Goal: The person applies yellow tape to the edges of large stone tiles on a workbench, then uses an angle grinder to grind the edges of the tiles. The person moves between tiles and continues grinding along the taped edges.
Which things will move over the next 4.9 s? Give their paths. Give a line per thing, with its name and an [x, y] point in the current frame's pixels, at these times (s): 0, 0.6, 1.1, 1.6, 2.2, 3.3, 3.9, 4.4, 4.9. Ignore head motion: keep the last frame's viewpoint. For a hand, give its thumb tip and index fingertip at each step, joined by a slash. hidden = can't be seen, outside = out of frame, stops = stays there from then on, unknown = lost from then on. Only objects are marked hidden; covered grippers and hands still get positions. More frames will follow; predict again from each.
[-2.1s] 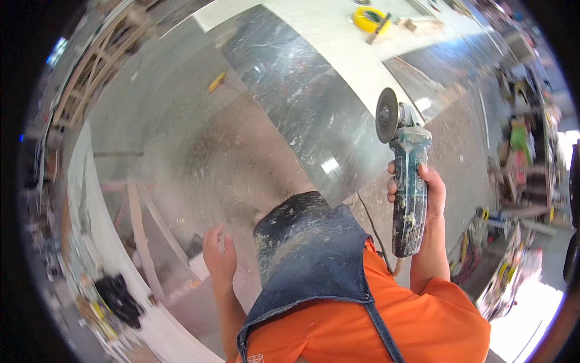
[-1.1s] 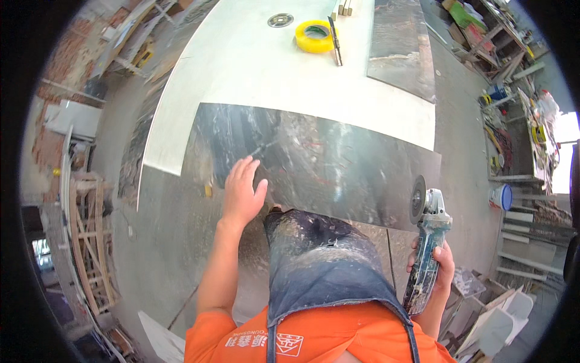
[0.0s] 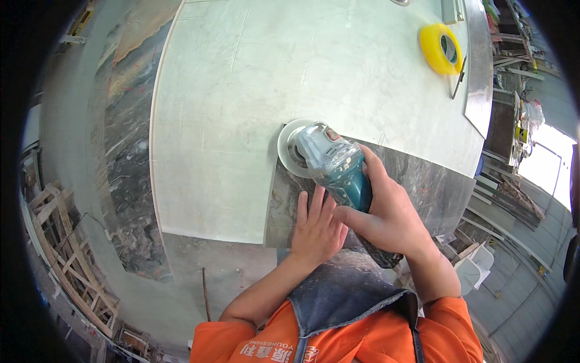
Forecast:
teal angle grinder: [345, 180] [366, 183] [438, 196] [472, 208] [460, 248] [495, 189] [510, 136] [515, 78] [511, 53]
left hand: [344, 224]/[338, 205] [336, 219]/[333, 197] [318, 211]/[315, 190] [296, 203]/[288, 182] [307, 176]/[299, 157] [421, 181]/[421, 173] [484, 84]/[479, 76] [470, 34]/[463, 32] [462, 22]/[459, 21]
right hand: [342, 214]/[360, 150] [364, 211]/[380, 155] [435, 214]/[446, 181] [471, 210]/[476, 201] [472, 244]/[466, 237] [503, 180]/[495, 173] [517, 127]/[508, 120] [517, 66]/[508, 63] [510, 40]/[500, 40]

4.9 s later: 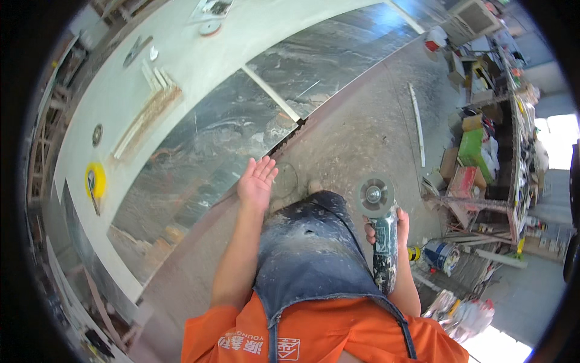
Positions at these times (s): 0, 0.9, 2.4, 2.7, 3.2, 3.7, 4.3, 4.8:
teal angle grinder: [383, 236] [350, 171] [341, 181] [340, 179] [352, 194] [336, 179] [340, 177] [335, 172]
shorter dark marbled tile: [198, 163] [214, 175] [218, 180] [218, 180] [217, 180] [213, 176] stops
left hand: [250, 158]/[261, 157] [248, 193]/[260, 186] stops
right hand: [402, 206]/[371, 203] [343, 145]/[331, 153] [328, 159]/[321, 157] [325, 156]/[320, 155] [338, 172]/[333, 170] [324, 156]/[317, 155] [330, 171]/[334, 152] [324, 165]/[329, 145]

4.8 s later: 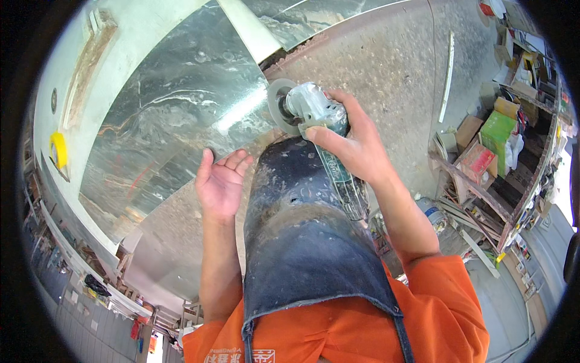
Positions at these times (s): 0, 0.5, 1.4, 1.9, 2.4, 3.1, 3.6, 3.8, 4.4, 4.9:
teal angle grinder: [328, 143] [340, 165] [337, 167] [371, 179] [395, 187] [469, 116] [479, 88] [478, 105] [491, 97] [513, 86]
shorter dark marbled tile: [172, 118] [178, 117] [181, 115] [167, 126] [142, 119] [131, 134] [131, 156] [123, 153] [128, 147] [128, 147]
left hand: [202, 152]/[219, 148] [199, 154]/[214, 152] [198, 156]/[215, 153] [170, 176]/[188, 168] [131, 136]/[146, 143] [213, 120]/[216, 113] [209, 118]/[211, 113] [197, 140]/[198, 132] [334, 43]/[332, 49] outside
right hand: [311, 135]/[329, 96] [332, 144]/[337, 119] [325, 144]/[321, 123] [368, 152]/[364, 138] [411, 162]/[401, 144] [483, 98]/[464, 96] [494, 80]/[471, 77] [495, 93]/[474, 87] [502, 87]/[484, 75] [519, 71]/[502, 64]

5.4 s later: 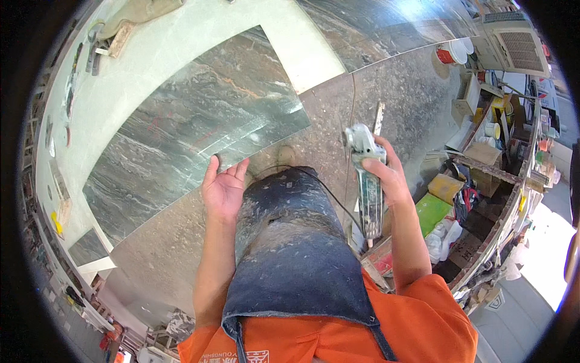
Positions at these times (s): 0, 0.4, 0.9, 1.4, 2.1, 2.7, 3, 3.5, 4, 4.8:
teal angle grinder: [367, 177] [351, 152] [347, 146] [352, 162] [361, 173] [360, 163] [357, 157] [354, 150] [360, 171] [351, 150]
left hand: [212, 158]/[219, 151] [207, 163]/[214, 151] [205, 164]/[213, 152] stops
right hand: [365, 162]/[366, 139] [339, 144]/[350, 115] [333, 139]/[343, 113] [340, 153]/[351, 128] [357, 150]/[345, 139] [354, 139]/[343, 128] [350, 131]/[341, 122] [347, 126]/[337, 116] [353, 153]/[342, 138] [347, 128]/[332, 116]

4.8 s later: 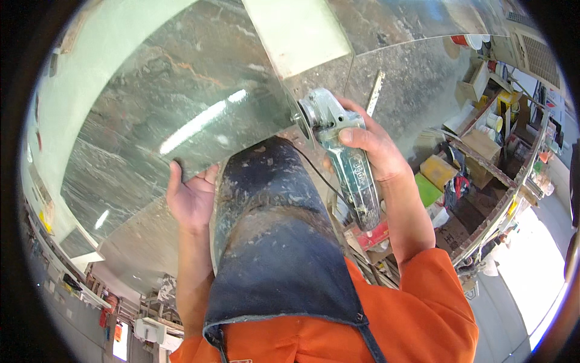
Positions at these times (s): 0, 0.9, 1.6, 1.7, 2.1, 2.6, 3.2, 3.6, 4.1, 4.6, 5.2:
teal angle grinder: [344, 154] [349, 170] [345, 159] [348, 168] [350, 175] [347, 179] [373, 183] [252, 73] [195, 348] [234, 323] [280, 313]
long dark marbled tile: [172, 109] [174, 106] [170, 107] [172, 106] [178, 105] [168, 112] [118, 148] stops
left hand: [170, 163]/[178, 144] [170, 164]/[177, 143] [171, 163]/[179, 143] [171, 163]/[178, 144] [168, 164]/[176, 144] [163, 164]/[173, 145] [209, 192]/[217, 174] [270, 242]/[225, 216] [271, 361]/outside [251, 321]/[246, 314] [284, 306]/[286, 305]
right hand: [343, 133]/[326, 102] [345, 153]/[331, 119] [342, 141]/[330, 107] [343, 151]/[331, 115] [346, 147]/[331, 127] [338, 160]/[325, 128] [397, 175]/[373, 131] outside/[229, 8] [102, 326]/[115, 310] [223, 313]/[204, 304] [247, 286]/[237, 275]

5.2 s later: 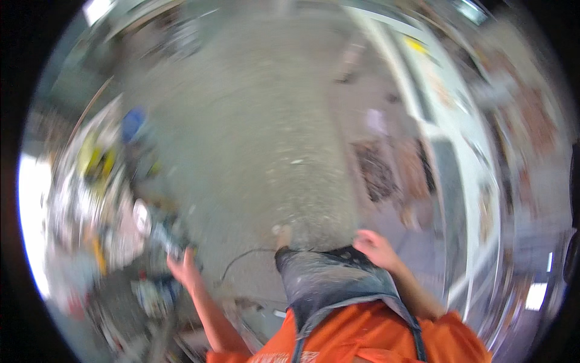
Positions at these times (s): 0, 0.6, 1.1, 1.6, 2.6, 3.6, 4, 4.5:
teal angle grinder: [159, 234] [431, 275] outside outside [429, 358] outside [431, 361] [432, 360]
left hand: [189, 250]/[176, 248] [401, 292]/[413, 269] outside [427, 361]/[431, 358] [447, 307]/[453, 299] stops
right hand: [356, 244]/[356, 233] [438, 292]/[441, 274] outside outside [430, 356]/[435, 352] [433, 361]/[427, 355] [437, 357]/[432, 351] [438, 356]/[433, 350]

